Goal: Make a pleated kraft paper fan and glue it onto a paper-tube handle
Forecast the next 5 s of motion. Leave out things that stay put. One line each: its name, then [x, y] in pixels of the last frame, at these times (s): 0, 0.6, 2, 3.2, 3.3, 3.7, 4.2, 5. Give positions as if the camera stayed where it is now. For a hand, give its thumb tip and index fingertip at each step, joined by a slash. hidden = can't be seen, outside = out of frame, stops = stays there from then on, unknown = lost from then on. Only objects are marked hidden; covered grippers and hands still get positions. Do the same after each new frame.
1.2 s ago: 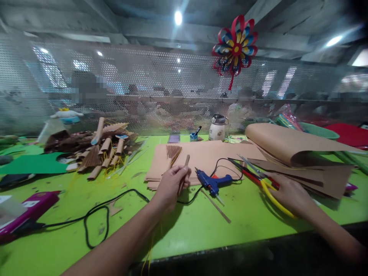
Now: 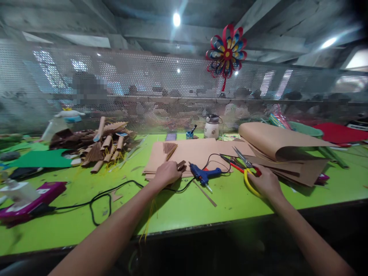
wide pleated kraft paper piece: [182, 167] [180, 168] [186, 163] [184, 169] [185, 170] [187, 174] [189, 171] [190, 160]
narrow pleated kraft paper piece: [179, 164] [176, 158] [175, 162] hidden hidden hidden hidden [168, 163]
left hand: [184, 171]/[177, 172] [185, 164]/[183, 163] [187, 160]/[187, 168] [184, 168]/[187, 165] [183, 171]/[187, 169] [186, 174]/[188, 176] [177, 173]/[182, 178] [180, 152]/[184, 157]
right hand: [249, 171]/[252, 165] [245, 169]/[247, 163] [192, 178]/[189, 176] [200, 180]/[194, 179] [201, 180]/[196, 179] [198, 177]/[192, 176] [205, 175]/[203, 178] [207, 171]/[202, 172]

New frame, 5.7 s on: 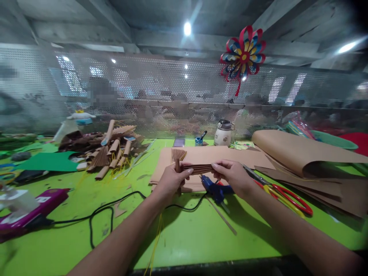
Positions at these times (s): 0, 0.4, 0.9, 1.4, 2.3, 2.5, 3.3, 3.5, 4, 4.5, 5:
wide pleated kraft paper piece: [199, 169] [202, 172] [204, 177] [204, 174] [203, 191] [202, 189] [201, 181] [199, 183] [198, 183] [204, 176] [202, 176]
narrow pleated kraft paper piece: [178, 169] [184, 173] [185, 174] [183, 171] [190, 178] [191, 175] [184, 169] [182, 168] [182, 169] [185, 175] [183, 173]
left hand: [196, 170]/[193, 166] [205, 181]/[198, 172] [202, 176]/[199, 182] [200, 171]/[197, 173] [206, 185]/[199, 191] [207, 182]/[202, 187] [201, 169]/[194, 177] [199, 169]/[191, 177] [198, 169]/[191, 176] [203, 174]/[201, 178] [201, 172]/[197, 174]
right hand: [213, 166]/[211, 170] [215, 167]/[212, 167] [216, 169]/[213, 168] [212, 176]/[212, 165] [212, 189]/[206, 168] [210, 191]/[204, 168] [210, 187]/[205, 174] [211, 190]/[204, 172] [212, 187]/[206, 170] [215, 179]/[211, 163] [212, 184]/[211, 161]

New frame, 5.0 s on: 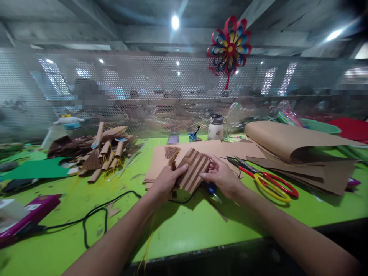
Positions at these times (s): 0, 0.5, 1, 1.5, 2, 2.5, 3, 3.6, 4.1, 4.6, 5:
red and yellow handled scissors: [262, 179] [262, 179] [262, 178] [308, 198] [208, 205] [206, 199] [207, 201] [208, 200] [209, 201] [213, 201] [212, 200]
wide pleated kraft paper piece: [193, 170] [194, 170] [196, 173] [192, 165] [171, 152] [176, 155] [177, 157] [179, 158] [180, 159] [184, 161] [188, 167]
narrow pleated kraft paper piece: [173, 169] [174, 169] [176, 171] [171, 167] [149, 162] [152, 163] [154, 162] [156, 162] [157, 162] [160, 163] [164, 168]
left hand: [191, 167]/[188, 169] [192, 168]/[186, 173] [194, 170]/[187, 175] [189, 163]/[185, 172] [168, 152]/[167, 158] [172, 154]/[173, 158] [174, 156]/[175, 159] [176, 157]/[178, 158] [176, 157]/[179, 158] [180, 159]/[182, 158] [186, 165]/[187, 168]
right hand: [201, 177]/[201, 155] [242, 166]/[238, 166] [270, 185]/[261, 171] [287, 211]/[273, 185] [195, 204]/[195, 194] [193, 198]/[193, 189] [194, 202]/[196, 191] [195, 201]/[196, 191] [197, 202]/[199, 195] [201, 201]/[203, 196] [201, 198]/[201, 194]

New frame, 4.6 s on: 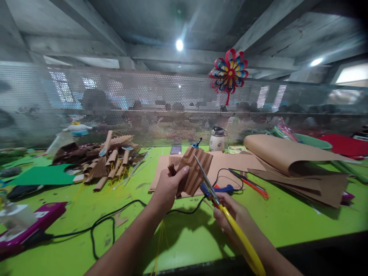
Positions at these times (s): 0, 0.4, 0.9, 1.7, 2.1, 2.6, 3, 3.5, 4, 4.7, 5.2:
wide pleated kraft paper piece: [194, 170] [199, 176] [198, 176] [203, 183] [202, 184] [202, 184] [203, 185] [205, 189] [203, 189] [206, 192] [205, 192]
narrow pleated kraft paper piece: [173, 172] [177, 176] [176, 174] [181, 178] [180, 178] [182, 179] [183, 180] [185, 182] stops
left hand: [191, 168]/[192, 167] [198, 174]/[197, 176] [194, 171]/[194, 173] [200, 179]/[199, 186] [200, 179]/[199, 187] [200, 179]/[198, 187] [202, 181]/[199, 190] [204, 183]/[202, 193] [203, 183]/[201, 193] [207, 185]/[204, 195] [206, 185]/[201, 195]
right hand: [211, 208]/[211, 205] [213, 205]/[211, 202] [215, 207]/[213, 204] [217, 206]/[212, 200] [217, 205]/[211, 199] [214, 204]/[209, 199] [217, 204]/[210, 197] [216, 202]/[210, 196] [215, 202]/[209, 195] [218, 202]/[212, 196] [218, 201]/[212, 197]

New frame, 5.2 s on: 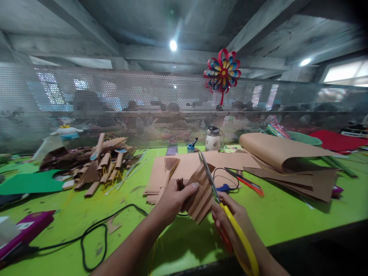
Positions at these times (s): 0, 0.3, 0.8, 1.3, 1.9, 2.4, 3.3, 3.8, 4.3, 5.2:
red and yellow handled scissors: [223, 209] [223, 202] [232, 160] [229, 163] [220, 177] [220, 176] [225, 175] [228, 172] [244, 188] [249, 188]
wide pleated kraft paper piece: [200, 193] [200, 193] [197, 214] [199, 219] stops
narrow pleated kraft paper piece: [181, 185] [180, 185] [188, 192] [175, 181] [179, 187] [180, 185] [210, 190] [212, 183] [202, 176] [200, 176]
left hand: [201, 186]/[196, 196] [200, 186]/[194, 198] [200, 204]/[192, 207] [187, 174]/[185, 169] [186, 171]/[188, 171] [188, 173]/[189, 180] [211, 188]/[210, 197] [215, 187]/[215, 194] [200, 181]/[207, 177] [200, 178]/[201, 187]
right hand: [212, 202]/[207, 198] [215, 194]/[211, 195] [224, 156]/[226, 156] [223, 162]/[225, 156] [219, 180]/[215, 173] [218, 178]/[215, 172] [217, 182]/[213, 170] [217, 177]/[215, 167] [246, 191]/[237, 182] [201, 174]/[203, 178]

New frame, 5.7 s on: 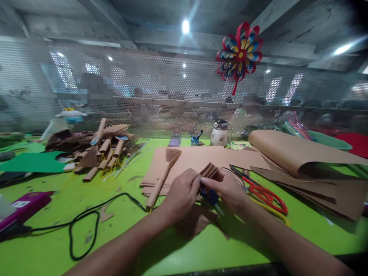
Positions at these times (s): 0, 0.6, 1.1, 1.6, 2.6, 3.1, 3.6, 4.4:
narrow pleated kraft paper piece: [208, 176] [202, 179] [200, 178] [187, 169] [195, 177] [198, 175] [199, 172] [218, 185]
left hand: [201, 177]/[199, 188] [194, 170]/[192, 182] [190, 167]/[187, 179] [180, 161]/[180, 170] [189, 166]/[189, 173] [197, 169]/[196, 173] [198, 173]/[198, 170] [205, 192]/[212, 189]
right hand: [203, 181]/[200, 176] [202, 186]/[198, 180] [201, 185]/[199, 182] [203, 181]/[207, 187] [203, 178]/[203, 190] [206, 173]/[204, 183] [206, 176]/[205, 176] [215, 174]/[210, 167]

